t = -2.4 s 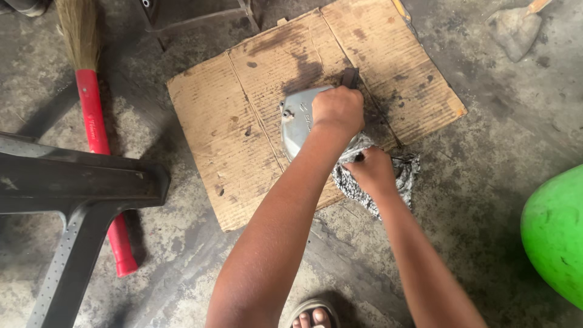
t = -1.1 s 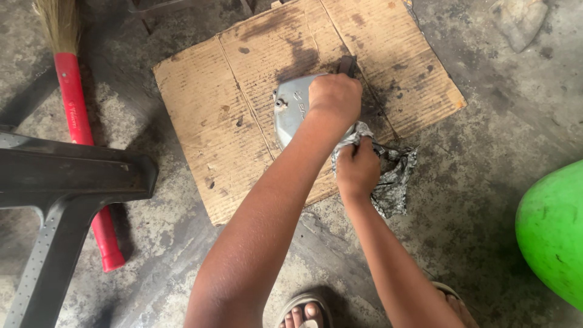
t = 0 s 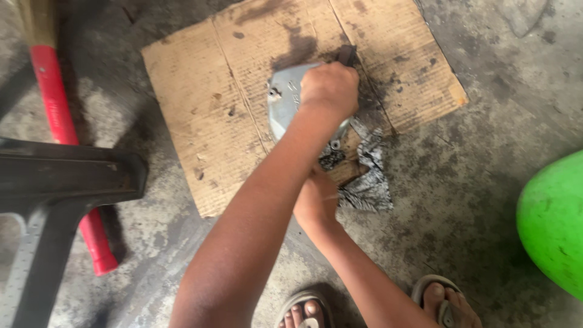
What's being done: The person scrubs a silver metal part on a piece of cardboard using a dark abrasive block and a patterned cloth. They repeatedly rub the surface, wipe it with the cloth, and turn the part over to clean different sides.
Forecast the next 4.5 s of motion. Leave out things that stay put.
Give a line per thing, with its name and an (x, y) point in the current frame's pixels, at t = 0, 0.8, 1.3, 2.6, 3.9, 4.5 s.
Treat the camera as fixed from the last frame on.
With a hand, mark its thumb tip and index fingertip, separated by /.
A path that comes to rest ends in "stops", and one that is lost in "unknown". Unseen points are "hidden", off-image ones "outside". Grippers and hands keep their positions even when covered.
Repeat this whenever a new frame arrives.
black-and-white patterned cloth: (360, 173) (360, 166) (353, 165) (362, 156) (366, 154) (368, 158)
left hand: (345, 93)/(344, 86) (344, 92)/(340, 87) (341, 91)/(338, 81) (307, 72)/(277, 35) (342, 66)/(322, 62) (342, 67)/(321, 66)
right hand: (289, 173)/(295, 176) (346, 163)/(345, 170) (359, 158)/(355, 146) (350, 153)/(350, 150) (318, 170)/(322, 149) (313, 168)/(324, 149)

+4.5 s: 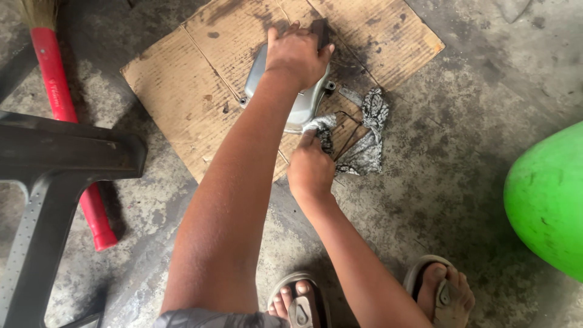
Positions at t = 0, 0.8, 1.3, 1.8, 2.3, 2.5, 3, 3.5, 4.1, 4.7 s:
black-and-white patterned cloth: (357, 138) (356, 137) (350, 147) (358, 148) (362, 128) (360, 128) (354, 131) (360, 125) (359, 122) (362, 126)
left hand: (330, 47)/(312, 48) (321, 54)/(308, 44) (328, 56)/(303, 28) (320, 58)/(309, 24) (330, 51)/(310, 24) (331, 49)/(309, 22) (330, 48)/(307, 22) (331, 49)/(310, 26) (332, 54)/(314, 28) (341, 50)/(314, 25)
right hand: (304, 148)/(314, 130) (311, 146)/(316, 131) (305, 179)/(310, 176) (367, 111)/(363, 118) (311, 137)/(323, 136) (317, 141)/(323, 145) (340, 126)/(337, 137) (310, 139)/(319, 130) (330, 149)/(311, 142) (313, 137)/(320, 127)

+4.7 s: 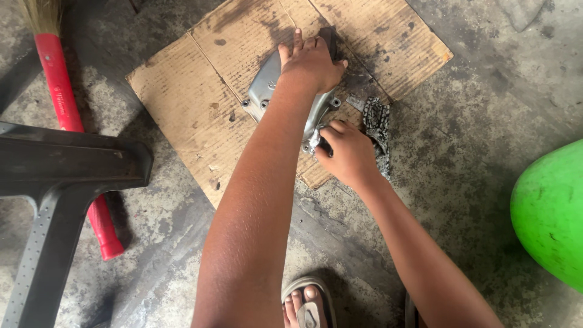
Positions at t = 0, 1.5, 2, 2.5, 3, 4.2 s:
silver metal engine cover: (289, 94) (288, 91) (289, 92) (287, 91) (287, 93) (298, 106)
black-and-white patterned cloth: (366, 137) (365, 136) (370, 149) (366, 146) (369, 149) (370, 150)
left hand: (345, 62)/(318, 36) (345, 62)/(316, 40) (345, 62)/(316, 43) (344, 62)/(316, 44) (345, 66)/(316, 50) (308, 83)/(319, 58)
right hand: (317, 148)/(324, 137) (325, 140)/(326, 135) (299, 156)/(303, 149) (309, 150)/(311, 150) (313, 161)/(301, 149) (347, 147)/(346, 148)

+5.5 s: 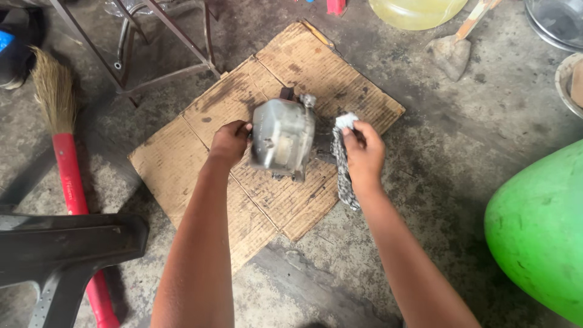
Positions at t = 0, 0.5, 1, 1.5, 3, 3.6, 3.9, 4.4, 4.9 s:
silver metal engine cover: (282, 135) (283, 145) (282, 160) (309, 159) (331, 160) (331, 169) (338, 165) (326, 145) (317, 137)
black-and-white patterned cloth: (344, 159) (322, 146) (315, 158) (344, 184) (334, 205) (298, 226) (303, 231) (303, 229) (320, 222)
left hand: (249, 124)/(249, 126) (253, 138)/(253, 137) (269, 151)/(268, 139) (286, 133)/(287, 130) (350, 175)/(321, 112) (343, 171)/(318, 116) (339, 186)/(320, 125) (325, 141)/(296, 110) (312, 133)/(276, 117)
right hand: (345, 130)/(348, 123) (301, 108)/(299, 111) (308, 140)/(303, 136) (340, 164)/(336, 166) (330, 192)/(328, 193) (303, 224)/(311, 219) (309, 210)/(307, 216) (316, 241)/(317, 220) (341, 210)/(332, 209)

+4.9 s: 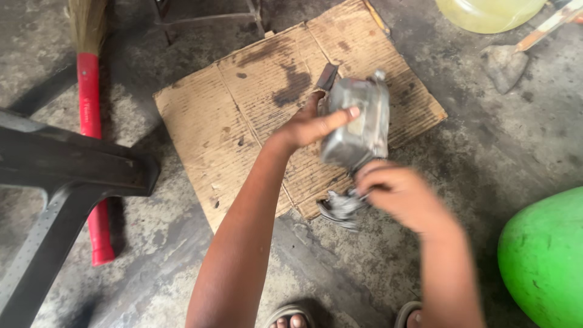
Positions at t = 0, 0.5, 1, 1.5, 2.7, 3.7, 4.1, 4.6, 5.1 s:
silver metal engine cover: (355, 120) (365, 138) (374, 145) (380, 150) (373, 133) (362, 133) (377, 125) (371, 131) (372, 134)
black-and-white patterned cloth: (343, 205) (384, 153) (398, 149) (396, 179) (382, 165) (384, 124) (407, 153) (407, 128) (432, 126)
left hand: (357, 113)/(314, 92) (377, 152)/(355, 85) (399, 171)/(361, 98) (390, 180)/(377, 103) (390, 144)/(372, 85) (376, 134)/(330, 94) (412, 134)/(331, 104) (361, 76)/(350, 62) (350, 81)/(335, 81)
right hand: (367, 198)/(358, 195) (391, 130)/(410, 106) (410, 117)/(423, 115) (414, 163)/(425, 161) (405, 145)/(411, 148) (387, 110)/(392, 110) (426, 123)/(428, 117) (416, 112)/(414, 107) (441, 115)/(437, 114)

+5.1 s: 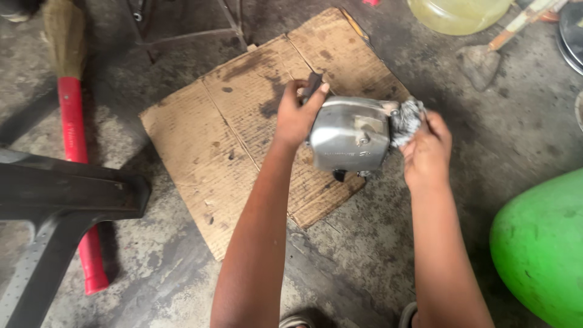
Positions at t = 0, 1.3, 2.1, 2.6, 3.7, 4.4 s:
silver metal engine cover: (351, 135) (315, 152) (324, 153) (322, 149) (324, 144) (328, 135)
black-and-white patterned cloth: (407, 123) (349, 146) (360, 138) (378, 139) (344, 119) (348, 112)
left hand: (324, 85)/(310, 85) (264, 97)/(276, 76) (336, 101)/(323, 70) (371, 92)/(342, 64) (301, 76)/(300, 86) (315, 61)/(312, 63)
right hand: (415, 111)/(410, 111) (348, 144)/(350, 138) (361, 130)/(364, 124) (375, 128)/(374, 120) (340, 114)/(340, 108) (353, 106)/(353, 95)

